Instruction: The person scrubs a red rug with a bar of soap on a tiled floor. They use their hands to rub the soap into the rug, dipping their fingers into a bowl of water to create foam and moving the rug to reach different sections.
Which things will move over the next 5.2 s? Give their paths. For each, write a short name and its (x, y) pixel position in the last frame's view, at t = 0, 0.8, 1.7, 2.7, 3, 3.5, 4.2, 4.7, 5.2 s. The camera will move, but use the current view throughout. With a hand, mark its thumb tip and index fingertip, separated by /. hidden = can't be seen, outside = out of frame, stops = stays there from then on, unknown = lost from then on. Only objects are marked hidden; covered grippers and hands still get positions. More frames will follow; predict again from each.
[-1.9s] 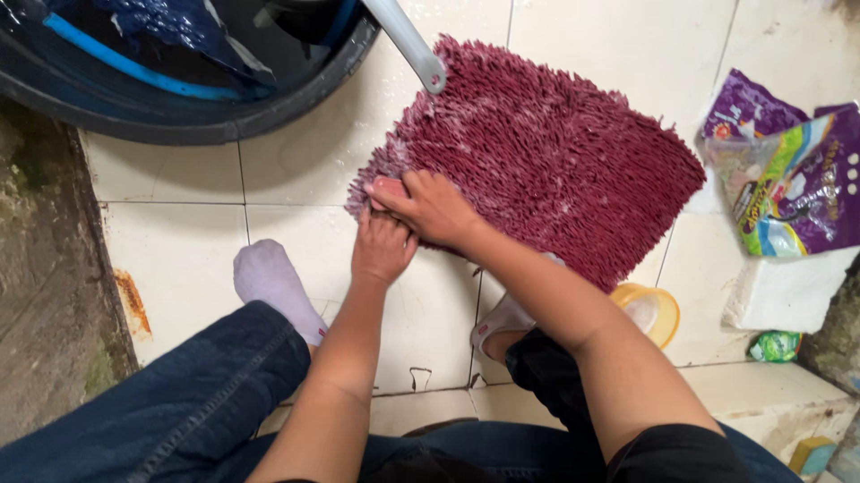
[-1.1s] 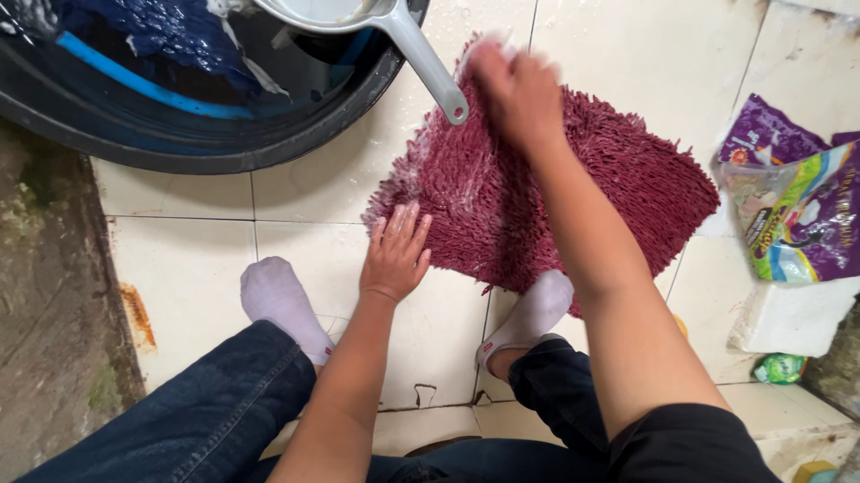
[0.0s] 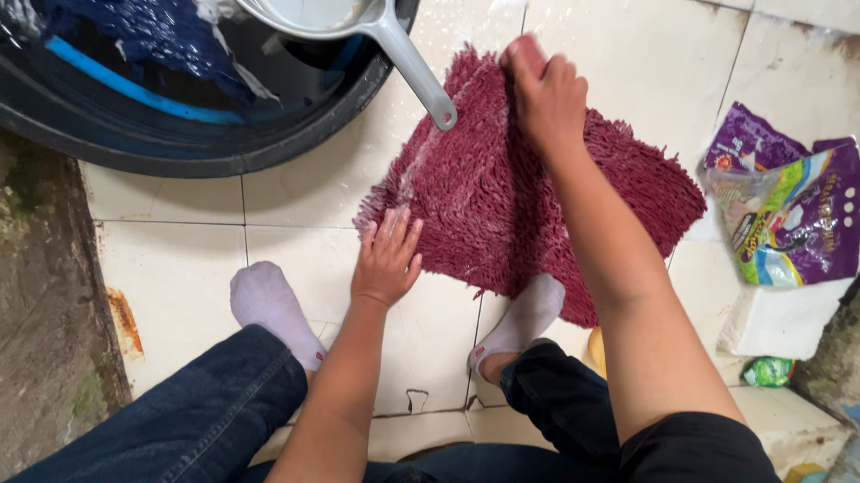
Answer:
pink scrub brush: (524, 56) (436, 226) (605, 107) (431, 219) (518, 83) (502, 46) (503, 59) (535, 60) (476, 128)
right hand: (514, 69)/(527, 78) (456, 236)/(431, 223) (588, 134)/(584, 108) (452, 220)/(450, 216) (511, 115)/(509, 100) (494, 56)/(504, 62) (502, 80)/(494, 94) (514, 84)/(509, 62) (485, 139)/(480, 146)

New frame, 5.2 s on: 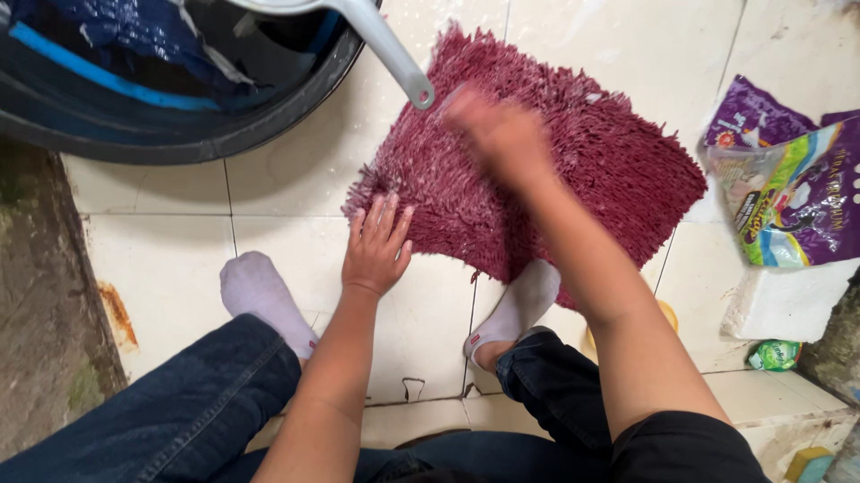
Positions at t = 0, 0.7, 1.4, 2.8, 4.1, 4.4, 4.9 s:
red shaggy rug: (527, 164) (521, 164) (528, 171) (550, 193) (522, 168) (515, 165) (514, 167)
pink scrub brush: (465, 110) (563, 92) (575, 108) (638, 335) (392, 159) (344, 184) (328, 204)
left hand: (407, 243)/(408, 210) (402, 242)/(404, 207) (402, 243)/(402, 209) (592, 318)/(612, 294) (355, 230)/(332, 192) (351, 231)/(333, 191) (346, 230)/(331, 190)
right hand: (475, 121)/(471, 128) (552, 116)/(548, 93) (567, 137)/(564, 96) (628, 332)/(639, 333) (377, 187)/(396, 140) (350, 201)/(358, 166) (341, 220)/(352, 179)

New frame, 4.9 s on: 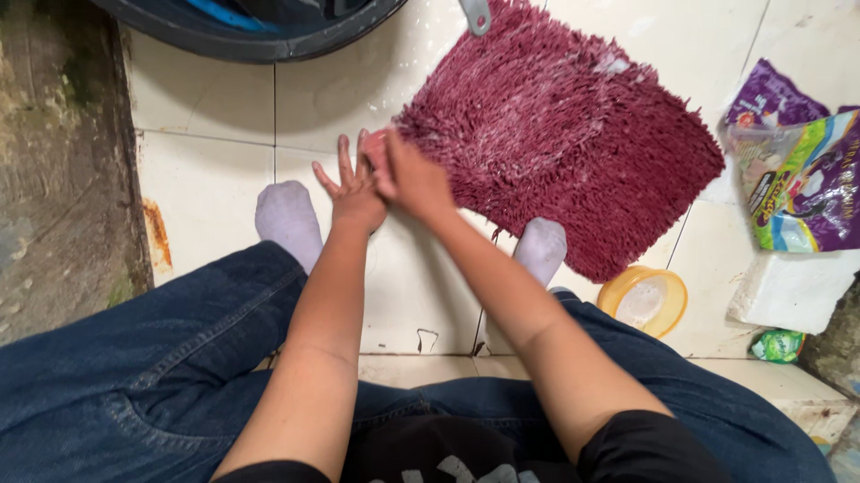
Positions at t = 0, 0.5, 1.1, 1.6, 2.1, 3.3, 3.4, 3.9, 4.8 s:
red shaggy rug: (562, 134) (561, 140) (573, 140) (576, 134) (571, 125) (575, 124) (574, 124) (575, 124) (581, 136)
pink scrub brush: (378, 152) (397, 141) (452, 132) (526, 155) (524, 152) (464, 112) (530, 148) (415, 95) (484, 134)
left hand: (388, 183)/(379, 142) (391, 184)/(381, 143) (479, 162)/(451, 114) (526, 174)/(537, 131) (514, 177)/(529, 135) (477, 132)/(475, 106) (520, 165)/(520, 141) (426, 115)/(404, 73) (484, 140)/(482, 123)
right hand: (388, 169)/(402, 130) (390, 152)/(424, 112) (524, 174)/(585, 129) (534, 153)/(596, 112) (533, 180)/(590, 116) (527, 192)/(587, 123) (528, 193)/(588, 123) (528, 194)/(590, 122) (501, 223)/(545, 130)

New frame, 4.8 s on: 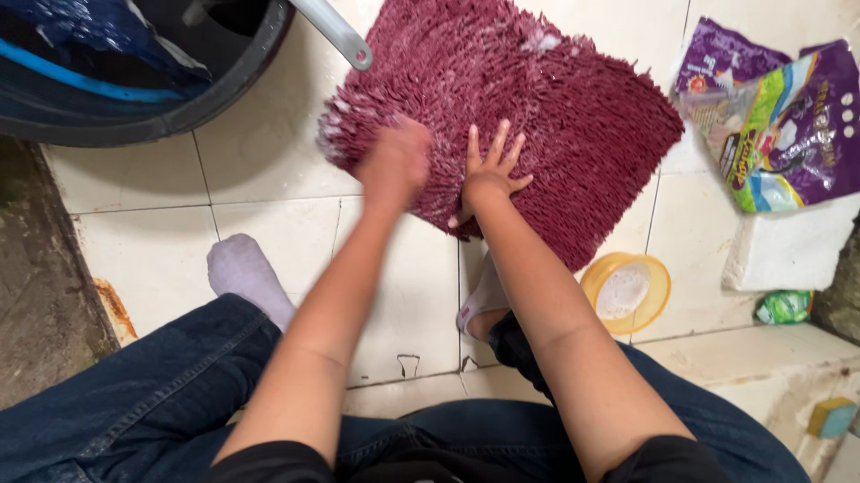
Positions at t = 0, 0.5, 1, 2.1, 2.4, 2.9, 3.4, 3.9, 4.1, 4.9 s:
red shaggy rug: (508, 123) (498, 125) (501, 124) (479, 127) (444, 151) (446, 153) (448, 142) stops
pink scrub brush: (411, 138) (437, 147) (329, 122) (478, 115) (438, 142) (457, 85) (588, 47) (441, 67) (622, 56) (623, 45)
left hand: (411, 144)/(407, 128) (433, 166)/(415, 135) (354, 138)/(312, 101) (386, 187)/(362, 127) (361, 212)/(333, 173) (401, 128)/(385, 88) stops
right hand: (447, 225)/(474, 124) (444, 225)/(474, 123) (445, 223)/(475, 121) (483, 144)/(496, 98) (450, 168)/(452, 125) (440, 120)/(468, 65) (573, 65)/(581, 52) (458, 88)/(443, 62) (593, 72)/(613, 50) (595, 52)/(608, 47)

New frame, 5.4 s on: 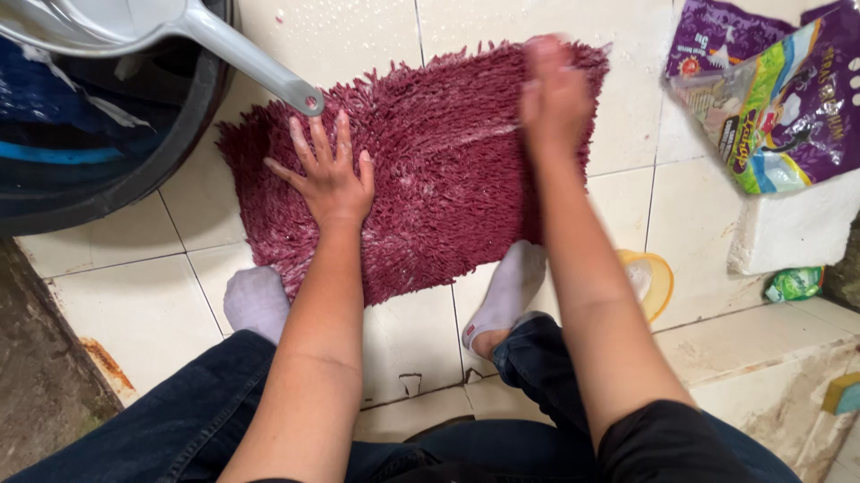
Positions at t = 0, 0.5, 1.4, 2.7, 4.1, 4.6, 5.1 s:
red shaggy rug: (414, 168) (414, 169) (414, 168) (412, 160) (417, 128) (418, 133) (406, 151)
pink scrub brush: (546, 58) (414, 103) (588, 73) (494, 118) (587, 76) (583, 186) (603, 295)
left hand: (365, 156)/(342, 115) (364, 158)/(341, 117) (363, 158)/(340, 116) (396, 202)/(382, 158) (404, 169)/(383, 121) (437, 189)/(424, 137) (567, 314)/(576, 290)
right hand: (536, 83)/(539, 57) (431, 129)/(424, 90) (566, 98)/(591, 51) (485, 149)/(497, 103) (561, 103)/(572, 60) (574, 218)/(600, 171) (594, 294)/(612, 296)

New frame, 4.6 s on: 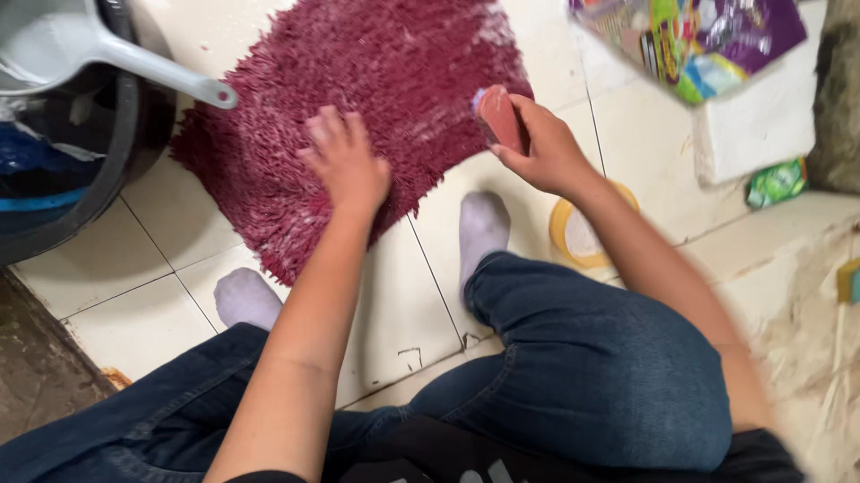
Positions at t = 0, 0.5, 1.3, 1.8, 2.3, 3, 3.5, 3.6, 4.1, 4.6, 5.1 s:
red shaggy rug: (356, 114) (350, 133) (350, 133) (350, 133) (352, 123) (352, 127) (343, 108) (345, 106) (353, 108) stops
pink scrub brush: (500, 118) (582, 233) (553, 182) (564, 185) (505, 114) (429, 88) (365, 146) (370, 143) (411, 93) (540, 60) (503, 57)
yellow plastic bowl: (591, 225) (591, 225) (565, 201) (565, 202) (555, 196) stops
left hand: (380, 160)/(353, 113) (539, 255)/(545, 230) (517, 220)/(528, 177) (501, 205)/(501, 166) (394, 188)/(357, 123) (390, 177)/(345, 109) (376, 188)/(329, 121) (386, 194)/(338, 123) (396, 199)/(342, 125) unknown
right hand: (500, 151)/(513, 100) (571, 233)/(594, 232) (541, 203)/(565, 181) (550, 207)/(577, 183) (508, 161)/(522, 104) (429, 114)/(447, 82) (373, 168)/(365, 125) (383, 162)/(369, 133) (421, 123)/(406, 95) (517, 77)/(528, 40) (482, 88)/(482, 50)

